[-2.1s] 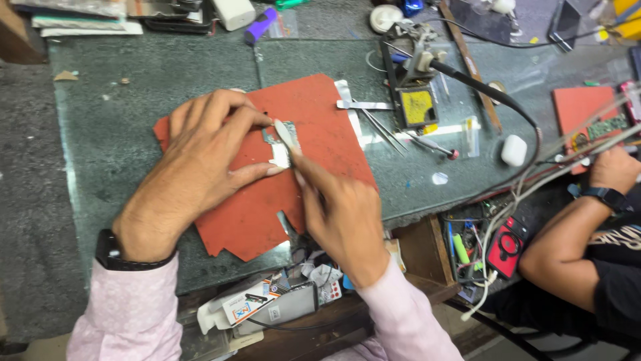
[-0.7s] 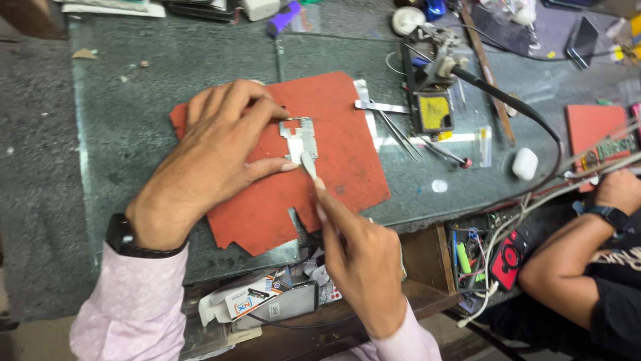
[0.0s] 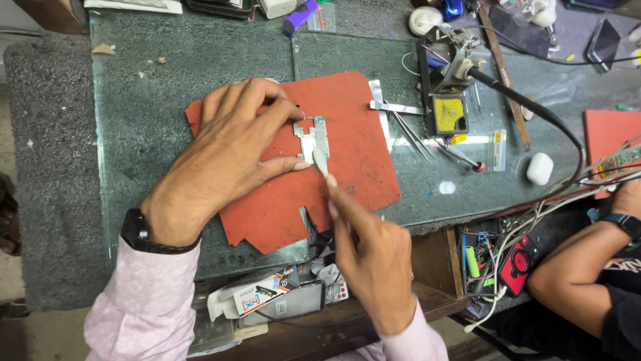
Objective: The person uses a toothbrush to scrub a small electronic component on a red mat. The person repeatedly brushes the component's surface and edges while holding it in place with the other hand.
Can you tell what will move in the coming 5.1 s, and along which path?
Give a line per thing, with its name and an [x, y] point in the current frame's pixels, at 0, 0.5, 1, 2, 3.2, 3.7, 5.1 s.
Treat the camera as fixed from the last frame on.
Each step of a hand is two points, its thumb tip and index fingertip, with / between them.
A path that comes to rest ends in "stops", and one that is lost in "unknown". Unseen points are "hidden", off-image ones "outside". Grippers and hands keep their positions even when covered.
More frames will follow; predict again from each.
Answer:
white and yellow toothbrush: [329, 178] [333, 173] [336, 158] [323, 127] [327, 128] [330, 130] [325, 174]
right hand: [336, 204]/[330, 181] [342, 200]/[335, 176] [343, 188]/[337, 162] [332, 159]/[325, 134] [336, 165]/[330, 138] [336, 168]/[330, 139] [332, 208]/[326, 174]

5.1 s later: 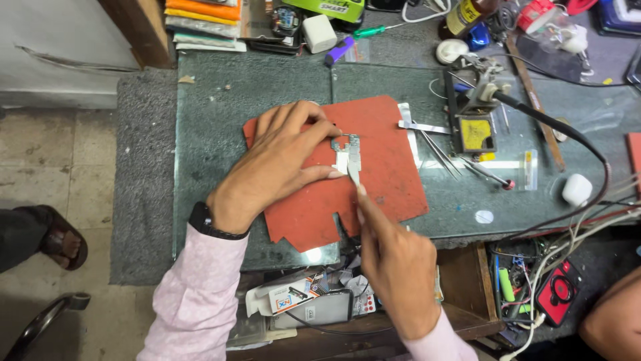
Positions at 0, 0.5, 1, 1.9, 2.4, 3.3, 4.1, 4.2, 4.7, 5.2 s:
white and yellow toothbrush: [359, 187] [363, 183] [365, 171] [365, 182] [373, 140] [364, 142] [363, 183] [363, 166] [364, 172] [366, 173]
right hand: [365, 218]/[359, 187] [371, 214]/[366, 180] [370, 200]/[366, 175] [370, 210]/[367, 184] [379, 170]/[377, 140] [370, 181]/[366, 149] [368, 212]/[363, 180] [368, 198]/[363, 166] [367, 201]/[364, 170] [371, 204]/[367, 175]

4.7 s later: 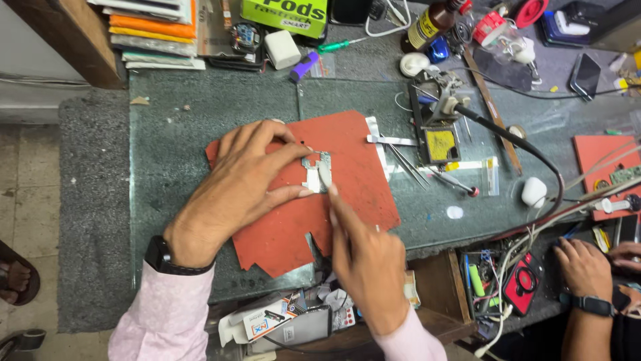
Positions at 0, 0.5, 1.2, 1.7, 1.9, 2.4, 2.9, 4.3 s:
white and yellow toothbrush: [332, 189] [334, 190] [331, 168] [335, 162] [337, 207] [334, 202] [328, 197] [330, 163]
right hand: [336, 218]/[331, 186] [340, 221]/[334, 192] [340, 205]/[335, 176] [341, 199]/[338, 170] [341, 238]/[338, 202] [339, 236]/[335, 201] [335, 230]/[330, 195] [337, 203]/[332, 172]

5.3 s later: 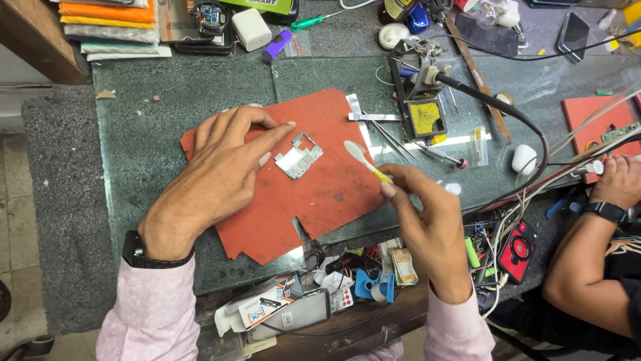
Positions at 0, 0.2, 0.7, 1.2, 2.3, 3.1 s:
white and yellow toothbrush: [382, 175] [376, 158] [345, 157] [341, 158] [339, 152] [325, 166]
left hand: [263, 164]/[294, 129] [285, 180]/[287, 136] [265, 165]/[296, 138] [281, 165]/[294, 141] [285, 160]/[291, 147] [274, 160]/[292, 147]
right hand: [387, 185]/[382, 168] [386, 159]/[380, 150] [352, 157]/[353, 149] [347, 162]/[353, 158] [340, 160]/[346, 155] [334, 167]/[339, 161]

